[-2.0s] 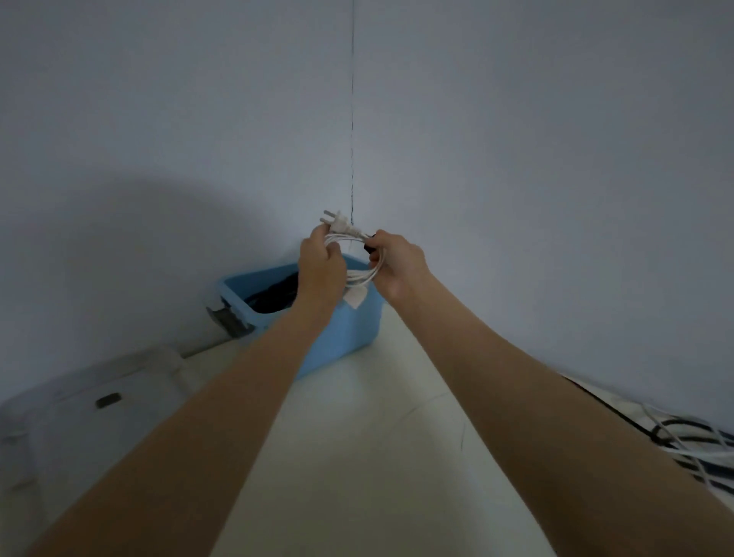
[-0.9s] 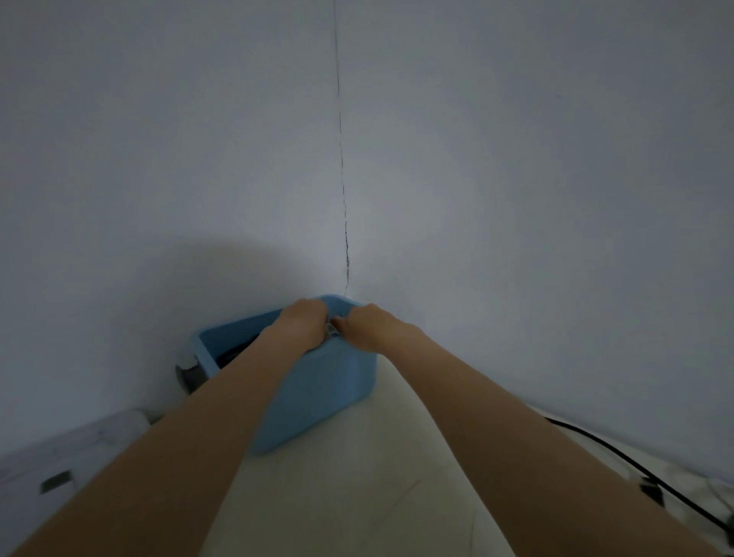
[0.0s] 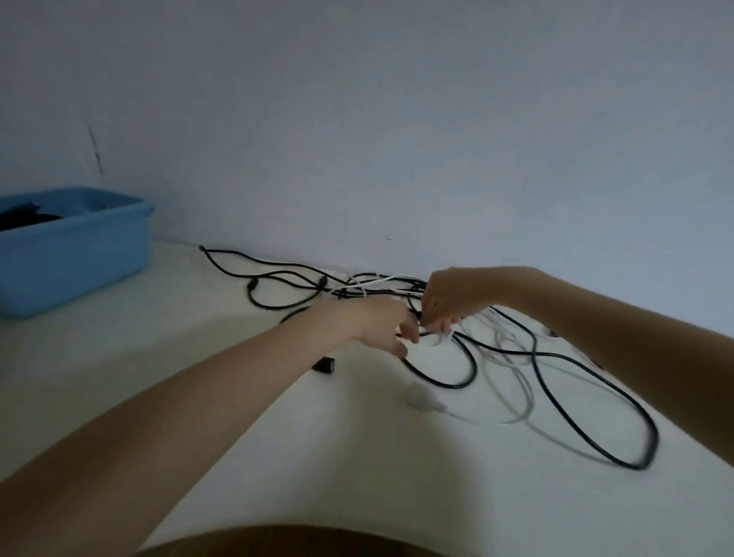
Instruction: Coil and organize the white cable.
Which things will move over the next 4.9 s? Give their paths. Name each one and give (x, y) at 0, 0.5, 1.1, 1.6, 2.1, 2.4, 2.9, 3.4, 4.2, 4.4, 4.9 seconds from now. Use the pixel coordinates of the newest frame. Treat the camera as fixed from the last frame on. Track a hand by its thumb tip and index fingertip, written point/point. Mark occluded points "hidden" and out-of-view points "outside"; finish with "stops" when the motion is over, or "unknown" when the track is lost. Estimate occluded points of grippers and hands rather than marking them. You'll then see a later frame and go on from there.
long white extension cord: (442, 335) (500, 333) (525, 241) (513, 290) (499, 261) (511, 265) (474, 265) (503, 266) (520, 250) (506, 223) (493, 253)
left hand: (408, 348)/(417, 340) (450, 287)/(445, 308) (467, 168)/(487, 179) (463, 139)/(471, 144) (475, 210)/(492, 252) (508, 165)/(516, 232) (456, 173)/(474, 207) (486, 184)/(484, 208) (489, 176)/(500, 192) (478, 145)/(500, 160) (481, 212)/(494, 246)
right hand: (423, 327)/(434, 334) (467, 287)/(471, 300) (542, 37)/(556, 48) (458, 276)/(456, 296) (463, 192)/(479, 218) (484, 221)/(488, 226) (518, 169)/(504, 186) (507, 170)/(525, 200) (494, 194)/(494, 213) (469, 236)/(456, 261) (468, 216)/(483, 224)

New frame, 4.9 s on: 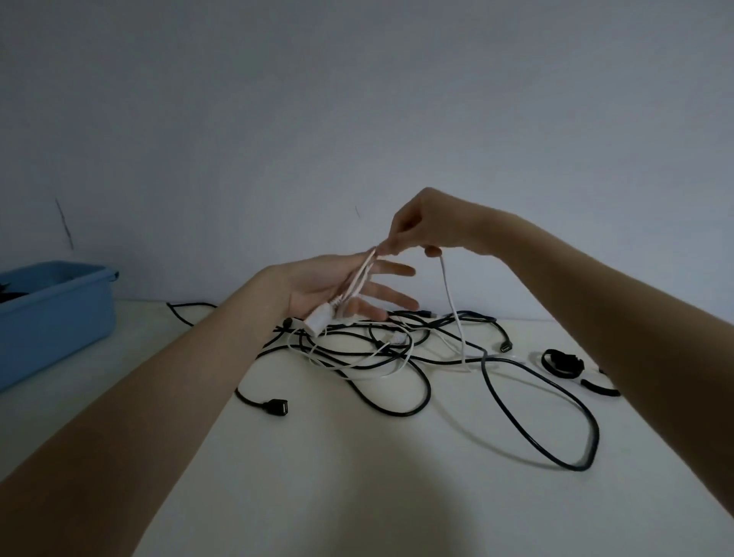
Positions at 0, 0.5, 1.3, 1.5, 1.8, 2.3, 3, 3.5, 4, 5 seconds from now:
long white extension cord: (350, 293) (367, 224) (366, 256) (370, 234) (359, 310) (341, 228) (296, 240) (327, 251) (329, 219) (367, 245)
tangled black cable: (396, 347) (396, 347) (396, 347) (396, 347) (396, 347) (398, 326) (347, 264) (381, 326) stops
left hand: (389, 246)/(411, 275) (360, 162)/(375, 166) (376, 188)/(423, 199) (373, 171)/(385, 179) (392, 267)/(402, 277) (345, 223)/(348, 244) (300, 248)/(304, 279) (351, 216)/(346, 238) (323, 155)/(355, 154) (368, 199)/(372, 220)
right hand: (377, 252)/(392, 257) (359, 292)/(384, 314) (399, 249)/(434, 262) (369, 309)/(396, 314) (392, 272)/(419, 261) (404, 114)/(436, 117) (323, 39)/(344, 35) (349, 226)/(330, 214) (388, 210)/(386, 247) (375, 204)/(370, 225)

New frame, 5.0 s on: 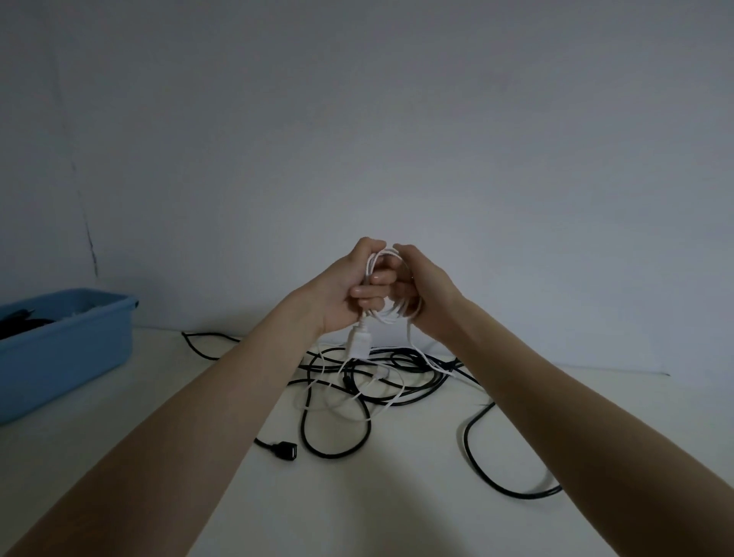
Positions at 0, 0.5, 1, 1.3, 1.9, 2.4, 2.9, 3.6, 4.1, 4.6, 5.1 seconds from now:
long white extension cord: (385, 289) (394, 277) (366, 286) (359, 316) (359, 250) (336, 317) (277, 335) (271, 306) (254, 288) (304, 279) (277, 294)
tangled black cable: (401, 379) (401, 379) (401, 379) (401, 379) (401, 379) (396, 368) (371, 345) (342, 332) (331, 355) stops
left hand: (389, 245)/(392, 266) (406, 218)/(447, 236) (393, 252)/(389, 257) (413, 303)/(423, 316) (396, 240)/(392, 202) (366, 323)/(392, 310) (299, 335)/(299, 348) (310, 278)/(310, 305) (269, 262)/(266, 263) (316, 278)/(311, 290) (287, 284)/(273, 307)
right hand: (394, 248)/(389, 269) (398, 240)/(385, 251) (381, 309)/(386, 315) (393, 299)/(409, 289) (363, 323)/(361, 329) (378, 290)/(396, 282) (358, 207)/(382, 238) (366, 151)/(353, 184) (327, 178)/(327, 237) (350, 219)/(356, 243) (448, 236)/(442, 237)

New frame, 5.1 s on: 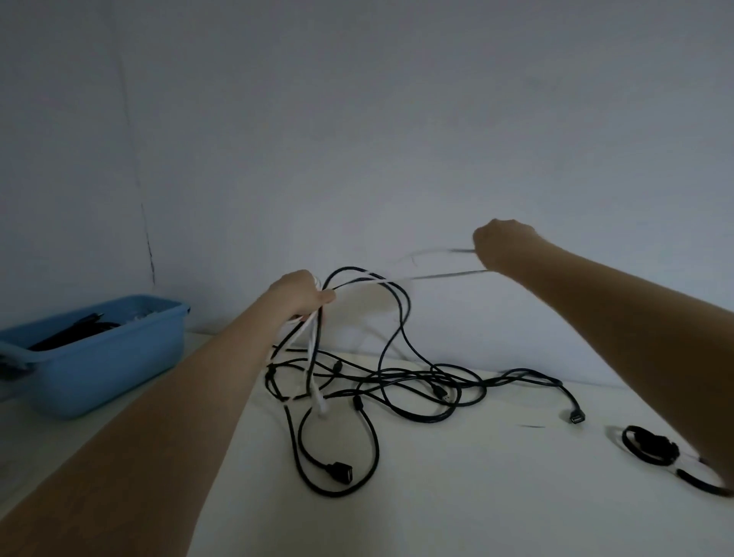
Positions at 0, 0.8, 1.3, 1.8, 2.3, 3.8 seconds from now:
long white extension cord: (321, 304) (349, 325) (344, 330) (332, 321) (315, 310) (459, 302)
tangled black cable: (378, 368) (375, 377) (378, 377) (370, 379) (380, 379) (433, 382)
left hand: (331, 294)/(317, 317) (386, 297)/(382, 323) (384, 311)/(387, 341) (370, 311)/(369, 322) (341, 306)/(330, 304) (487, 306)/(482, 319)
right hand: (496, 247)/(489, 249) (379, 304)/(383, 286) (386, 278)/(379, 274) (379, 283)/(367, 280) (470, 318)/(468, 325) (508, 129)/(491, 104)

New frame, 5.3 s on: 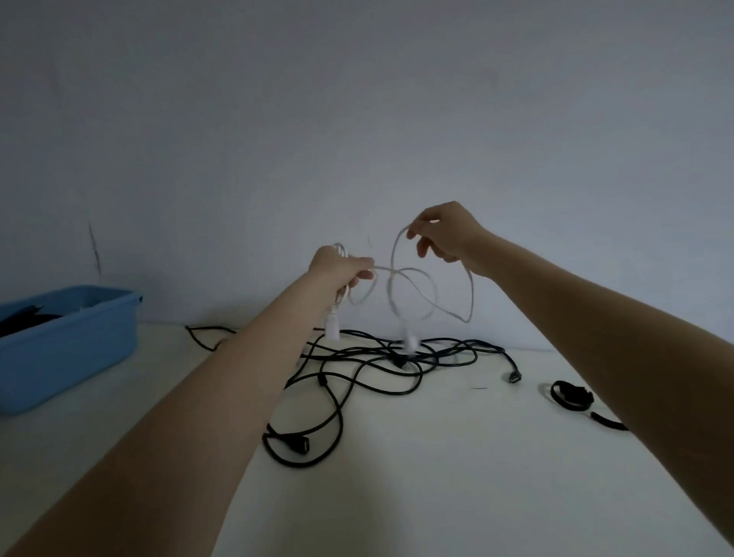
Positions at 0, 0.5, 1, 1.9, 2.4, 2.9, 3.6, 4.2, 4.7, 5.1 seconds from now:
long white extension cord: (361, 281) (391, 301) (395, 330) (366, 321) (402, 319) (389, 315) (398, 312) (394, 276) (385, 314) (396, 272)
left hand: (372, 261)/(363, 271) (413, 295)/(405, 297) (423, 323)/(410, 327) (386, 309)/(370, 320) (429, 325)/(417, 333) (414, 297)/(404, 309) (416, 267)/(403, 295) (445, 260)/(416, 219) (433, 321)/(455, 324) (435, 244)/(427, 211)
right hand: (418, 227)/(409, 240) (490, 240)/(480, 245) (430, 311)/(418, 317) (452, 312)/(436, 314) (410, 346)/(397, 300) (398, 315)/(388, 315) (399, 257)/(393, 293) (388, 344)/(390, 349) (402, 296)/(428, 306) (380, 355)/(400, 351)

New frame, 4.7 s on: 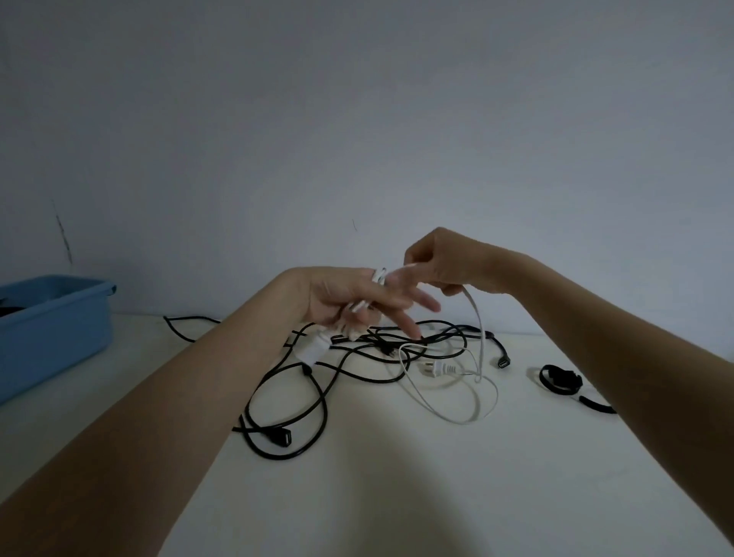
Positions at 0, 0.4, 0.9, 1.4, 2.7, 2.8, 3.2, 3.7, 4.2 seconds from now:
long white extension cord: (365, 301) (377, 256) (369, 342) (373, 263) (346, 247) (334, 239) (353, 258) (341, 265) (329, 317)
left hand: (415, 307)/(439, 310) (418, 225)/(410, 190) (430, 330)/(441, 322) (407, 233)/(405, 204) (336, 201)/(372, 204) (326, 196)/(360, 198) (362, 215)/(388, 243) (388, 239)/(422, 236) (376, 267)/(387, 311)
right hand: (383, 281)/(411, 291) (363, 343)/(383, 339) (413, 269)/(426, 270) (391, 327)/(394, 328) (427, 310)/(423, 341) (441, 325)/(439, 350) (366, 258)/(346, 296) (379, 258)/(379, 283) (352, 299)/(373, 305)

